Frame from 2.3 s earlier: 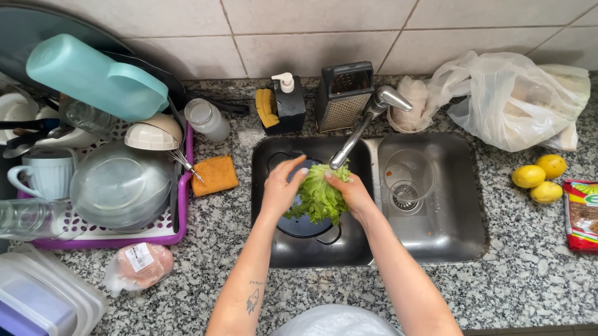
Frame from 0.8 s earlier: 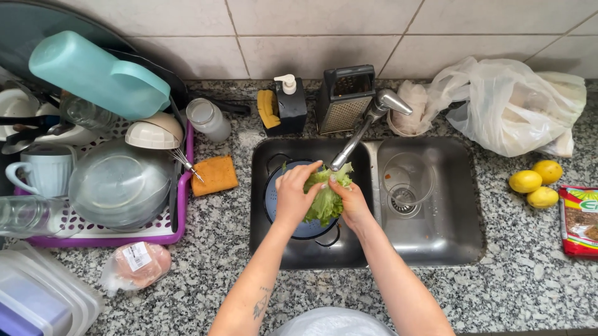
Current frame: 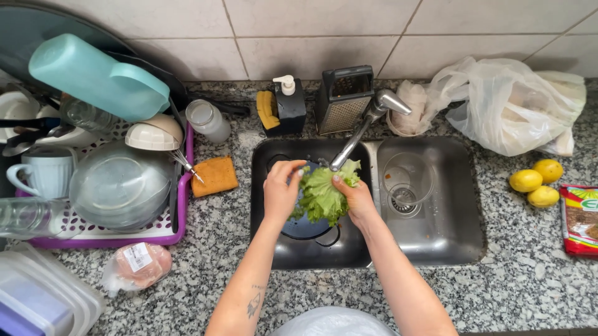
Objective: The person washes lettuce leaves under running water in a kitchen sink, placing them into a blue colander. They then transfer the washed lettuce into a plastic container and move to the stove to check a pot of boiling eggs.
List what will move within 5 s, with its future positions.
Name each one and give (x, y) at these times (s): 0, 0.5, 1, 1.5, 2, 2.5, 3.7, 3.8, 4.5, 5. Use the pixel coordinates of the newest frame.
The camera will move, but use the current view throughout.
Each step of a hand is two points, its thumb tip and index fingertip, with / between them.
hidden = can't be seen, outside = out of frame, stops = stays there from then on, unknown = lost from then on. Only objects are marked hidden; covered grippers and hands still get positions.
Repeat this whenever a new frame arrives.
left hand: (300, 170)/(305, 162) (317, 185)/(316, 185) (305, 177)/(302, 167) (321, 178)/(321, 178) (321, 181)/(318, 179) (319, 183)/(315, 185) (315, 182)/(317, 179) (313, 182)/(318, 182) (318, 181)/(313, 180) (295, 175)/(297, 164)
right hand: (331, 177)/(332, 174) (328, 177)/(329, 173) (333, 178)/(333, 173) (323, 182)/(325, 179) (324, 180)/(328, 176) (322, 182)/(329, 174) (323, 181)/(327, 175) (324, 180)/(327, 175) (317, 185)/(322, 179) (313, 189)/(315, 178)

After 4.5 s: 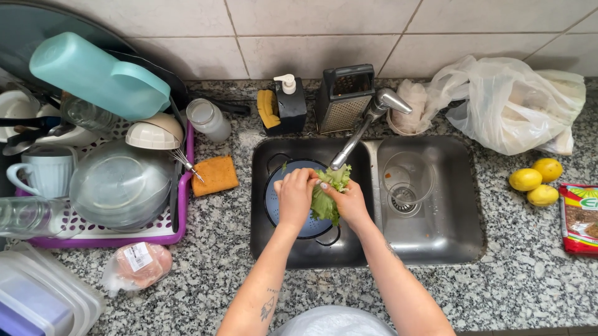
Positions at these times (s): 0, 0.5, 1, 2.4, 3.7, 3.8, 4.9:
bunch of green lettuce leaves: (329, 193) (315, 189) (324, 192) (316, 182) (322, 180) stops
left hand: (319, 180)/(314, 179) (297, 175)/(298, 163) (321, 184)/(322, 178) (301, 159)/(300, 163) (305, 173)/(322, 173) (307, 170)/(323, 170) (311, 164)/(316, 165)
right hand: (319, 185)/(323, 178) (314, 189)/(317, 177) (316, 198)/(320, 179) (320, 165)/(320, 162) (324, 155)/(318, 179) (324, 151)/(319, 174) (311, 189)/(321, 154)

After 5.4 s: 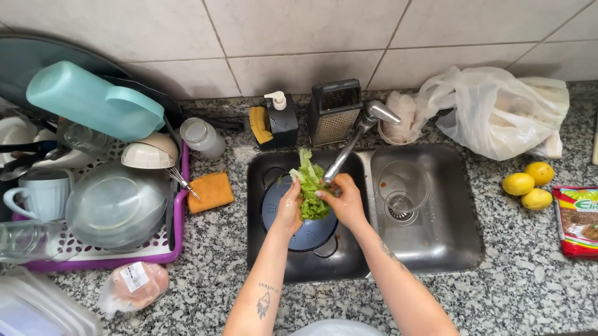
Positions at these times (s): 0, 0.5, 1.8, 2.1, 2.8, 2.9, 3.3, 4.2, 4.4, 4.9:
left hand: (300, 172)/(299, 176) (301, 175)/(294, 181) (307, 184)/(304, 172) (322, 190)/(306, 172) (314, 187)/(310, 177) (311, 186)/(309, 178) (309, 187)/(309, 178) (297, 176)/(305, 174) (312, 180)/(317, 179) (295, 179)/(296, 176)
right hand: (314, 193)/(323, 182) (313, 193)/(323, 185) (330, 183)/(328, 176) (325, 186)/(326, 177) (320, 194)/(330, 179) (321, 191)/(333, 177) (321, 192)/(332, 177) (294, 185)/(302, 182) (303, 170)/(313, 185) (297, 175)/(310, 167)

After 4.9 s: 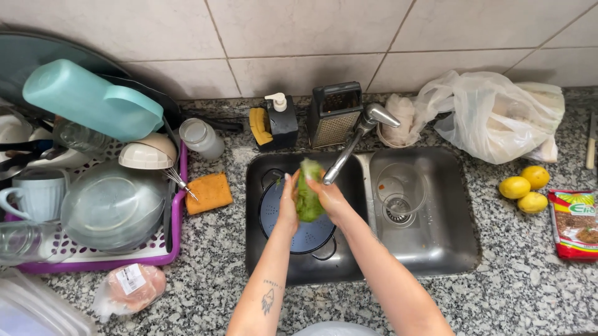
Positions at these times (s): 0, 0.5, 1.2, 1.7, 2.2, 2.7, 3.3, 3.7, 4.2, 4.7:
bunch of green lettuce leaves: (309, 191) (312, 193) (312, 194) (309, 197) (306, 195) (304, 193) (310, 193) (307, 196) (300, 196) (293, 196)
left hand: (294, 180)/(296, 178) (312, 178)/(295, 173) (303, 184)/(283, 184) (316, 190)/(294, 177) (319, 186)/(286, 176) (319, 185)/(285, 178) (310, 180)/(276, 179) (313, 177)/(280, 176) (306, 186)/(285, 182) (293, 187)/(273, 182)
right hand: (297, 177)/(309, 169) (327, 189)/(335, 180) (322, 188)/(322, 185) (317, 194)/(323, 193) (317, 188)/(320, 184) (325, 191)/(328, 183) (332, 187)/(325, 184) (310, 207)/(314, 188) (329, 183)/(333, 177) (352, 172)/(350, 172)

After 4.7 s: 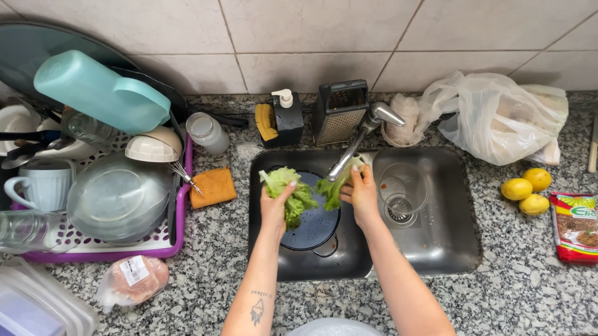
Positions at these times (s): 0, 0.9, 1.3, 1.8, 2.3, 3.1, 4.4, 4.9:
bunch of green lettuce leaves: (295, 193) (291, 198) (292, 198) (310, 189) (307, 194) (320, 192) (313, 192) (314, 190)
left hand: (296, 183)/(276, 178) (291, 187)/(276, 180) (291, 189)/(275, 181) (315, 180)/(283, 178) (315, 186)/(297, 175) (326, 199)/(306, 179) (300, 185)/(292, 177) (318, 186)/(297, 173)
right hand: (355, 169)/(352, 170) (331, 184)/(329, 190) (344, 173)/(348, 169) (319, 188)/(328, 181) (344, 176)/(344, 175) (326, 187)/(328, 186) (323, 188)/(331, 179) (326, 184)/(327, 179)

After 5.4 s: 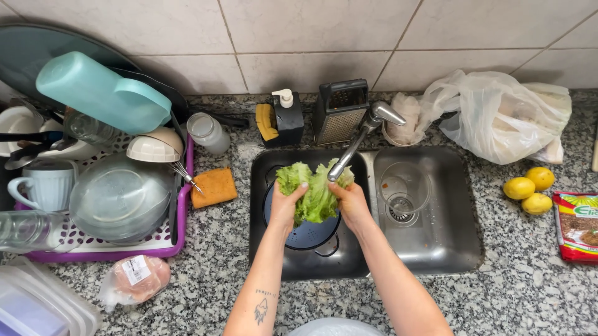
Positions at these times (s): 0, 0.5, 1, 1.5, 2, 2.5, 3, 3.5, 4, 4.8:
bunch of green lettuce leaves: (314, 190) (309, 188) (314, 191) (313, 187) (308, 187) (304, 189) (319, 188) (319, 188) (327, 188) (326, 182)
left hand: (314, 177)/(281, 175) (299, 179)/(276, 181) (323, 183)/(286, 170) (317, 188)/(301, 170) (290, 187)/(279, 177) (306, 169)/(278, 175) (315, 181)/(309, 173) (313, 178)/(306, 172) (326, 186)/(316, 181) (325, 203)/(317, 189)
right hand: (326, 182)/(328, 176) (340, 176)/(345, 171) (322, 184)/(325, 180) (323, 180)/(319, 180) (343, 172)/(340, 167) (316, 191)/(321, 177) (325, 183)/(328, 174) (329, 182)/(336, 171) (324, 186)/(333, 173) (335, 176)/(337, 178)

